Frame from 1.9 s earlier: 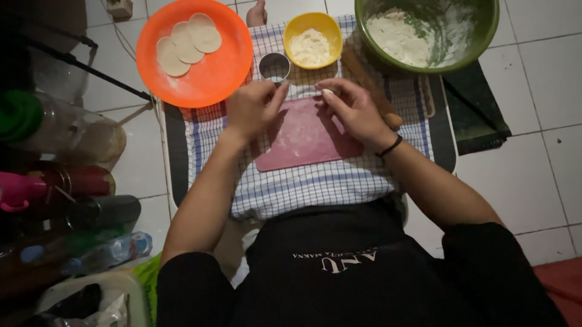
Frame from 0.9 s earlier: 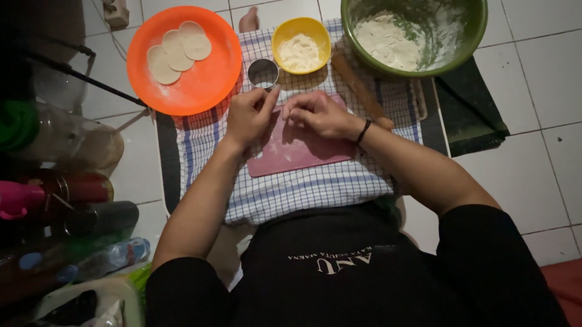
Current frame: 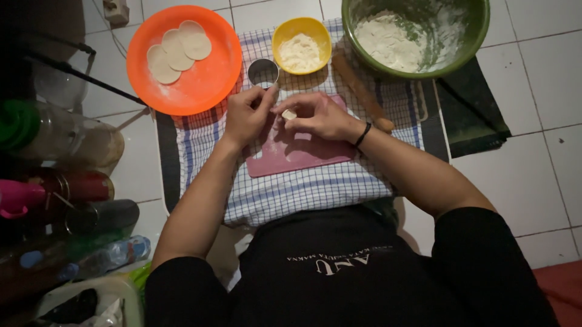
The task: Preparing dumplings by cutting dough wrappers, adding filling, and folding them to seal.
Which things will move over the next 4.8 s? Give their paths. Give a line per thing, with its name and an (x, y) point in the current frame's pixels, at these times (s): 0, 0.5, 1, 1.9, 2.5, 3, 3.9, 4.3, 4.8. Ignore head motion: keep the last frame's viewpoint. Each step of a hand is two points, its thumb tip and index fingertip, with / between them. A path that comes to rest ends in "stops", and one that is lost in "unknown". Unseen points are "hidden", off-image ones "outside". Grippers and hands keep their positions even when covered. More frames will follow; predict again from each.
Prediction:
right hand: (285, 129)/(274, 111) (284, 127)/(274, 122) (284, 130)/(276, 117) (292, 104)/(278, 110) (280, 119)/(270, 111) (282, 114)/(273, 91) (286, 111)/(288, 120) (291, 116)/(309, 142) (281, 127)/(277, 111)

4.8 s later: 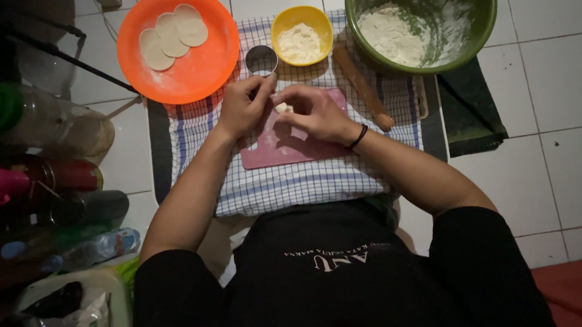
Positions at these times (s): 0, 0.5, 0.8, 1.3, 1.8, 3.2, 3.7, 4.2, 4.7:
small piece of white dough: (284, 108) (284, 105) (282, 101) (288, 100) hidden (293, 100) (284, 104) hidden hidden
right hand: (281, 120)/(278, 104) (280, 116)/(277, 103) (285, 102)/(271, 94) (287, 105)/(280, 98) (287, 105)/(281, 104) (284, 112)/(279, 102) (282, 110)/(272, 103) (288, 106)/(278, 109) (288, 107)/(312, 134)

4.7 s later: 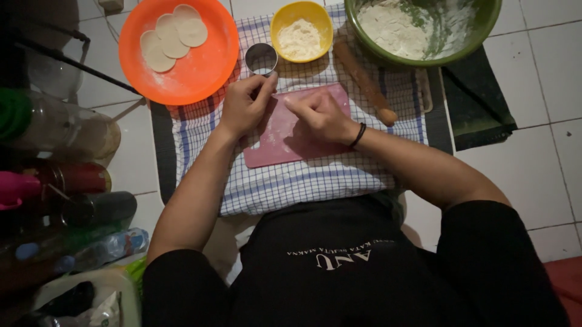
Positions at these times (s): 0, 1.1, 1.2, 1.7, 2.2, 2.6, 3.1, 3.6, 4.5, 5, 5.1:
small piece of white dough: hidden hidden hidden hidden (286, 98) (294, 93) (295, 90) (297, 88) (295, 94) stops
right hand: (289, 104)/(313, 130) (284, 109)/(274, 104) (287, 106)/(279, 106) (287, 95)/(316, 124) (280, 112)/(274, 88) (286, 96)/(276, 86) (286, 105)/(279, 101) (290, 88)/(316, 120) (283, 101)/(275, 86) (286, 96)/(274, 86) (285, 100)/(275, 102)

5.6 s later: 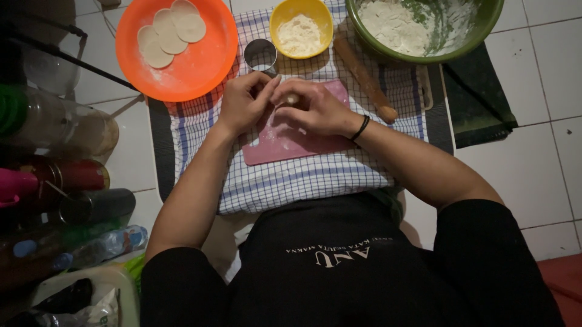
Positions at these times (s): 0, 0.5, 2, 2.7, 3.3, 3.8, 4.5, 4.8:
small piece of white dough: (292, 99) hidden (287, 102) (282, 107) (277, 108) (273, 109) (290, 109) (295, 124)
right hand: (278, 113)/(273, 103) (280, 110)/(272, 104) (275, 122)/(269, 106) (281, 109)/(273, 110) (285, 113)/(298, 134) (282, 108)/(267, 105) (278, 115)/(277, 116) (280, 127)/(286, 133)

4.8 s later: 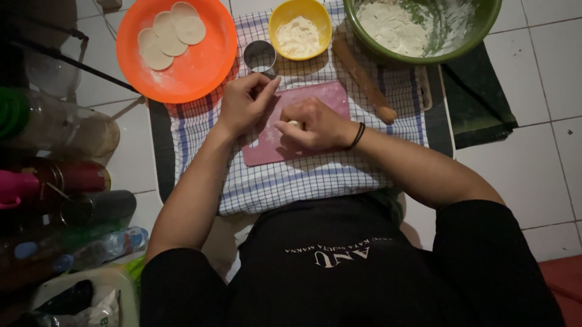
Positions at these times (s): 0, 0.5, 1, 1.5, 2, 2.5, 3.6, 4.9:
small piece of white dough: (295, 124) (281, 118) (281, 117) (281, 116) (281, 114) hidden (278, 122) (274, 125)
right hand: (279, 126)/(286, 132) (273, 127)/(266, 112) (275, 138)/(287, 134) (281, 121)/(291, 133) (273, 125)/(269, 112) (273, 126)/(274, 122) (273, 135)/(261, 115) (272, 135)/(261, 117)

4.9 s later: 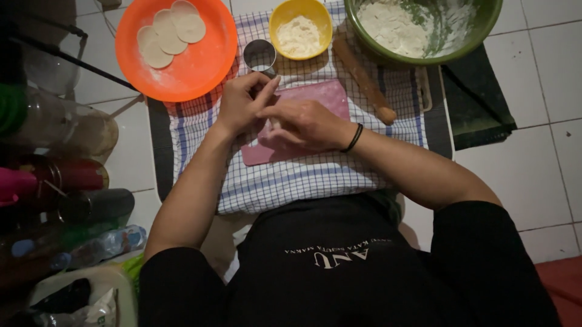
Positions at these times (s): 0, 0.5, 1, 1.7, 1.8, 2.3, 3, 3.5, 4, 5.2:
right hand: (272, 133)/(261, 115) (275, 124)/(270, 120) (277, 140)/(286, 135) (271, 130)/(262, 109) (273, 135)/(268, 117) (274, 121)/(267, 120) (279, 123)/(293, 133) (272, 132)/(268, 115) (275, 124)/(275, 126) (280, 125)/(271, 123)

